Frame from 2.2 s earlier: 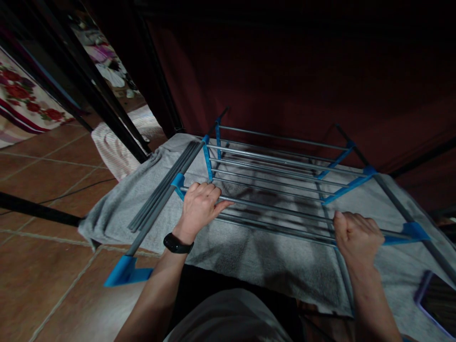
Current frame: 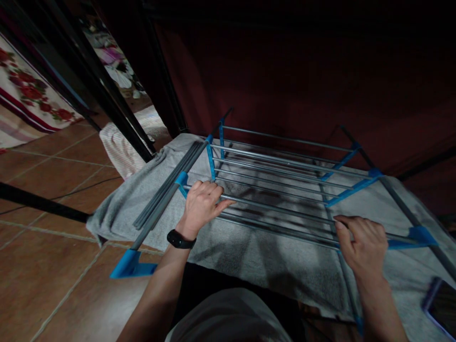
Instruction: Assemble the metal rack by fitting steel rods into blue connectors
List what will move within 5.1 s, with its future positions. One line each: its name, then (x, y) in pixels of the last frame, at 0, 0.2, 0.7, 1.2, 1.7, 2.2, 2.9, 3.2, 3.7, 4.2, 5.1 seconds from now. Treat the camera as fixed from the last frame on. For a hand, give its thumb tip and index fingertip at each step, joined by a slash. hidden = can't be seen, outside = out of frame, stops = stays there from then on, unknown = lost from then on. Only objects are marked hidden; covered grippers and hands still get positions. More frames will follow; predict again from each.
steel rod: (281, 210) (280, 210) (281, 210) (282, 211) (282, 210) (278, 209) (275, 208) (273, 207) (272, 206) (277, 206) (272, 206)
left hand: (230, 199)/(219, 199) (230, 199)/(219, 199) (229, 199)/(228, 196) (232, 201)/(225, 201) (232, 201)/(224, 201) (233, 203)/(228, 195) (233, 201)/(224, 200) (233, 201)/(223, 200) (231, 200)/(225, 199) (233, 200)/(223, 201) (233, 201)/(222, 201)
right hand: (336, 225)/(335, 223) (327, 227)/(332, 219) (325, 225)/(327, 220) (326, 226)/(327, 222) (324, 226)/(327, 222) (324, 226)/(331, 223) (328, 224)/(328, 223) (325, 223)/(329, 222) (332, 225)/(331, 218) stops

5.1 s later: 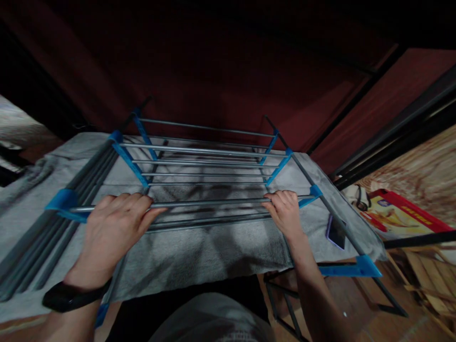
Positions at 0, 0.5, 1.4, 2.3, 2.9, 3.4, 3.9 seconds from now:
steel rod: (212, 202) (215, 203) (220, 204) (219, 205) (225, 202) stops
left hand: (165, 209)/(149, 215) (156, 213)/(159, 200) (154, 212)/(158, 201) (159, 213)/(157, 205) (135, 247)/(145, 224) outside (71, 258)/(77, 246)

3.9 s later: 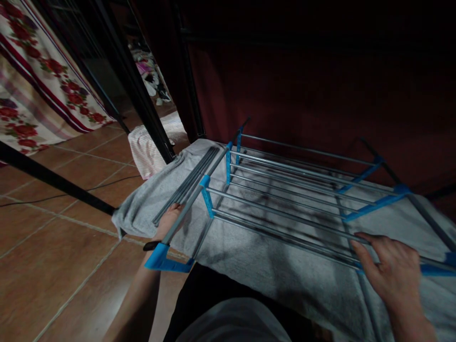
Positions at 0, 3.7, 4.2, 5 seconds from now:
steel rod: (190, 190) hidden (226, 320) (255, 272)
right hand: (351, 246)/(357, 239) (354, 245)/(356, 238) (372, 251)/(373, 235) (411, 267)/(412, 250)

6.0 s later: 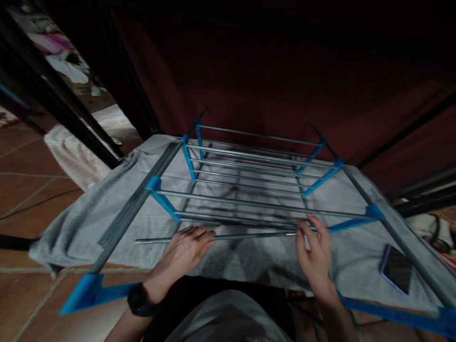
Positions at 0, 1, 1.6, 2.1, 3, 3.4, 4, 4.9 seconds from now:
steel rod: (228, 237) (239, 225) (240, 223) (240, 221) (240, 220) (241, 218) (242, 219) (253, 220)
left hand: (211, 242)/(214, 238) (224, 232)/(227, 222) (225, 230)/(228, 220) (223, 230)/(227, 219) (224, 229)/(229, 219) (227, 227)/(230, 216) (228, 225)/(231, 215) (143, 219)/(150, 216)
right hand: (299, 235)/(296, 223) (340, 230)/(355, 222) (342, 228)/(352, 219) (341, 229)/(352, 220) (342, 229)/(351, 220) (342, 230)/(351, 220) (310, 240)/(306, 225) (241, 224)/(237, 216)

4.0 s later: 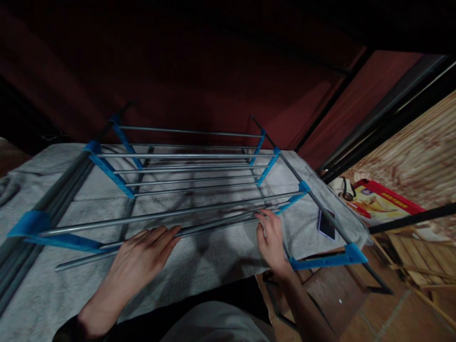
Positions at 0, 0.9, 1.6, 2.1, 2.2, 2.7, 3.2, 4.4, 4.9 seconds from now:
steel rod: (192, 230) (207, 226) (217, 221) stops
left hand: (176, 243)/(179, 230) (19, 287)/(40, 274) (15, 246)/(74, 242) (31, 240)/(64, 246) (35, 239)/(65, 246) (18, 242)/(69, 242) (16, 244)/(69, 241) (29, 240)/(69, 242) (14, 246)/(71, 242)
right hand: (262, 228)/(257, 215) (194, 235)/(189, 227) (197, 232)/(195, 225) (202, 229)/(197, 224) (203, 230)/(197, 225) (204, 230)/(197, 227) (202, 230)/(197, 226) (201, 229)/(193, 221) (199, 231)/(192, 223)

